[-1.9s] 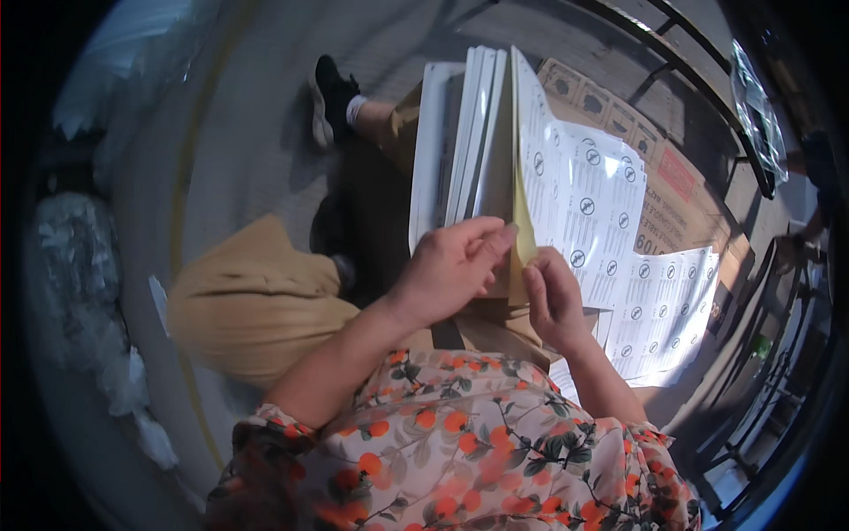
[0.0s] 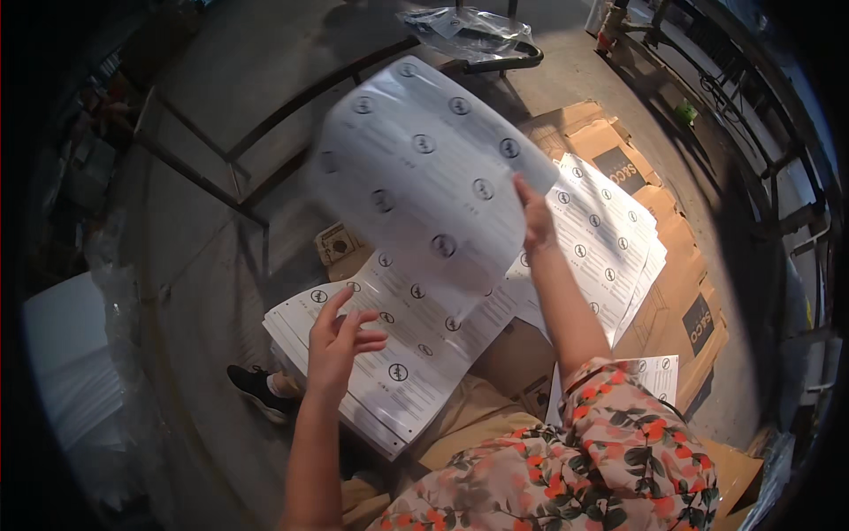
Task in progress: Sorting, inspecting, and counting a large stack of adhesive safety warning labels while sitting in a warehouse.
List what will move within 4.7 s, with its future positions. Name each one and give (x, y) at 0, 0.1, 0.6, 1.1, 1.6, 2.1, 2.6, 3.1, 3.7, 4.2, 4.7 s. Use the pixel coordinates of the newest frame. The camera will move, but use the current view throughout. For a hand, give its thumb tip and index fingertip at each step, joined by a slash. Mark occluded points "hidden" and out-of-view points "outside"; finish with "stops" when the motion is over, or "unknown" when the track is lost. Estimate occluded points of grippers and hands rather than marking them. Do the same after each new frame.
large stack of white warning label sheets: (391, 342) (391, 342) (391, 342) (341, 364) (356, 350) (345, 366) (364, 356) (369, 356) (362, 362) stops
thin batch of white warning label sheets: (424, 173) (479, 173) (530, 176) (516, 189) stops
left hand: (355, 311)/(363, 300) (334, 336)/(339, 325) (305, 406)/(303, 404) (311, 389)/(332, 381) (377, 383)/(366, 367) (365, 404)/(351, 385) (364, 390)/(368, 370) (370, 392)/(367, 374) stops
right hand: (514, 181)/(496, 177) (546, 179)/(542, 176) (558, 198)/(552, 204) (527, 233)/(522, 232) (394, 354)/(392, 328) (387, 390)/(377, 341) (409, 416)/(395, 358) (428, 374)/(421, 367) (420, 388)/(395, 389) (412, 417)/(413, 384) (414, 417)/(413, 384)

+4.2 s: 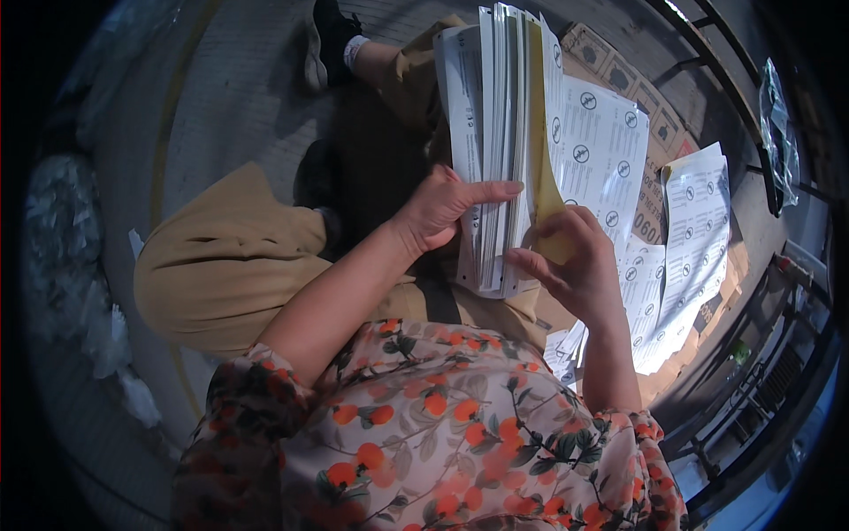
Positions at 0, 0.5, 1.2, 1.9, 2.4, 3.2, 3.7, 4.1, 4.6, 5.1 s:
left hand: (513, 191)/(518, 164) (514, 195)/(517, 167) (513, 196)/(520, 167) (510, 195)/(517, 166) (510, 195)/(517, 166) (508, 195)/(515, 167) (510, 214)/(517, 178) stops
right hand: (515, 262)/(549, 237) (515, 263)/(547, 236) (513, 267)/(548, 237) (514, 261)/(544, 235) (554, 239)/(548, 236) (518, 255)/(543, 240) (518, 264)/(545, 239) (521, 267)/(548, 240) (515, 264)/(546, 239) (540, 247)/(543, 240)

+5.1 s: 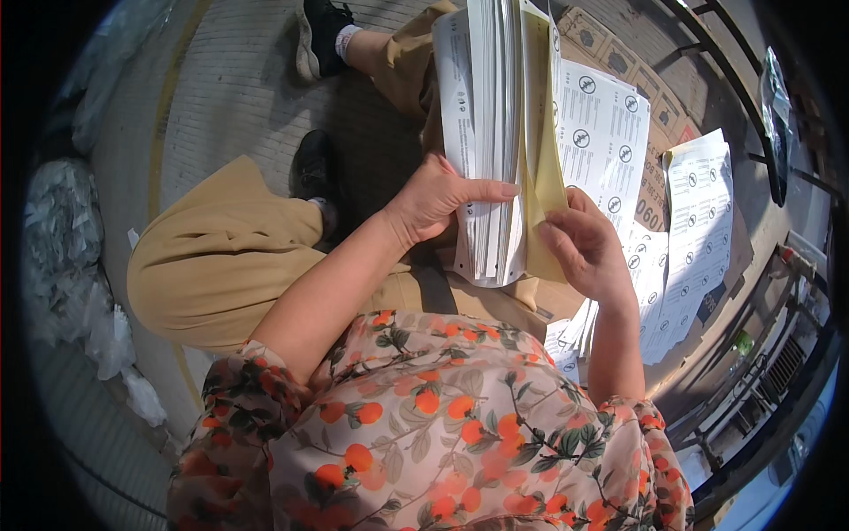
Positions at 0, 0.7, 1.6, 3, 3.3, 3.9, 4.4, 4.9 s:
right hand: (539, 233)/(543, 225) (532, 240)/(544, 219) (562, 227)/(554, 212) (524, 250)/(548, 232) (527, 251)/(549, 232) (524, 244)/(551, 228) (525, 243)/(553, 231) (508, 282)/(524, 233)

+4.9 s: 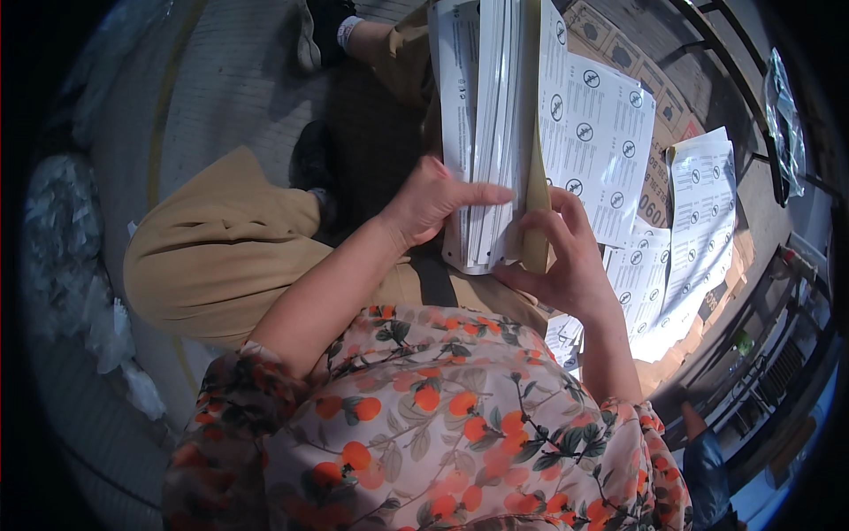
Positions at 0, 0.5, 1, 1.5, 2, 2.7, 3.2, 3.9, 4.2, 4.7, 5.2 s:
left hand: (503, 197)/(508, 161) (499, 238)/(510, 185) (506, 238)/(519, 188) (506, 236)/(518, 185) (506, 235)/(518, 185) (506, 237)/(515, 187) (505, 238)/(517, 187) (506, 235)/(518, 186) stops
right hand: (509, 274)/(526, 224) (517, 277)/(542, 227) (520, 284)/(551, 225) (514, 277)/(550, 224) (554, 237)/(554, 229) (559, 237)/(561, 229) (554, 249)/(549, 228) (553, 247)/(556, 236) (569, 241)/(561, 228) (519, 264)/(549, 233) (519, 262)/(548, 231)

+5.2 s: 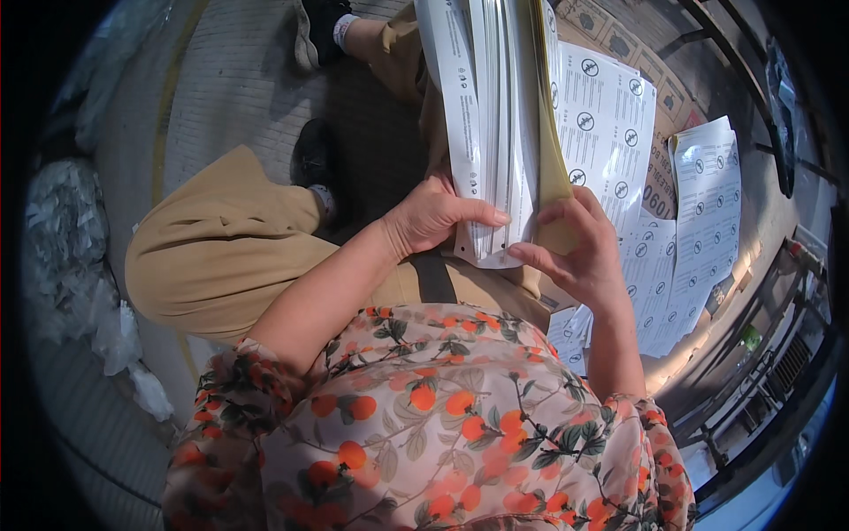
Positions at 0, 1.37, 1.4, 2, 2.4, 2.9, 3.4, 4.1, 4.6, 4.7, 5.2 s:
left hand: (501, 221)/(517, 174) (516, 214)/(523, 177) stops
right hand: (518, 253)/(548, 221) (519, 262)/(550, 221) (519, 262)/(551, 221) (517, 262)/(554, 222) (567, 225)/(562, 220) (524, 252)/(556, 216) (554, 227)/(562, 218) (540, 244)/(557, 219) (538, 247)/(558, 224) (549, 236)/(556, 223) (556, 222)/(571, 225)

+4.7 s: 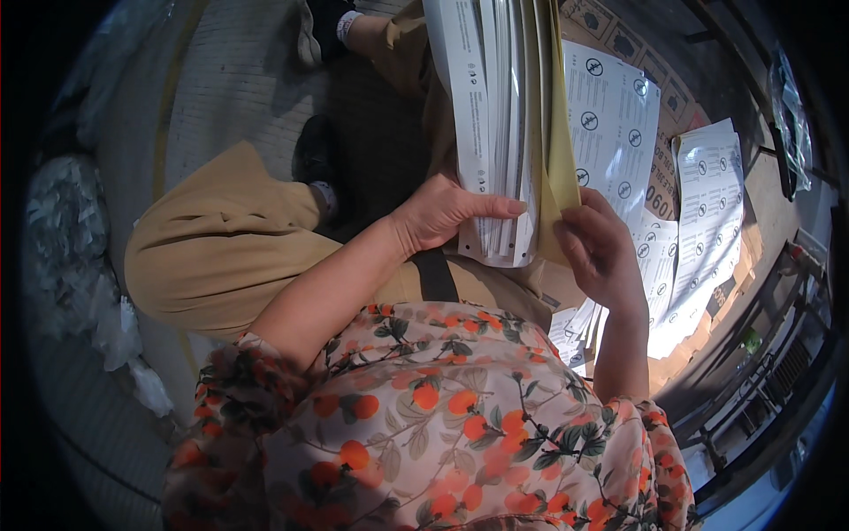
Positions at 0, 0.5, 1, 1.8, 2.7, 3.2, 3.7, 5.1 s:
large stack of white warning label sheets: (531, 133) (530, 131) (530, 131) (528, 132) (512, 132) (504, 126) (496, 120) (632, 179)
thin batch of white warning label sheets: hidden hidden hidden hidden (558, 132) (563, 140) (558, 118) (684, 145)
right hand: (552, 236)/(559, 223) (559, 222)/(574, 225) (545, 244)/(553, 220) (555, 234)/(555, 226) (556, 230)/(561, 221) (565, 224)/(578, 222) (559, 226)/(572, 222) (643, 164)/(635, 162)

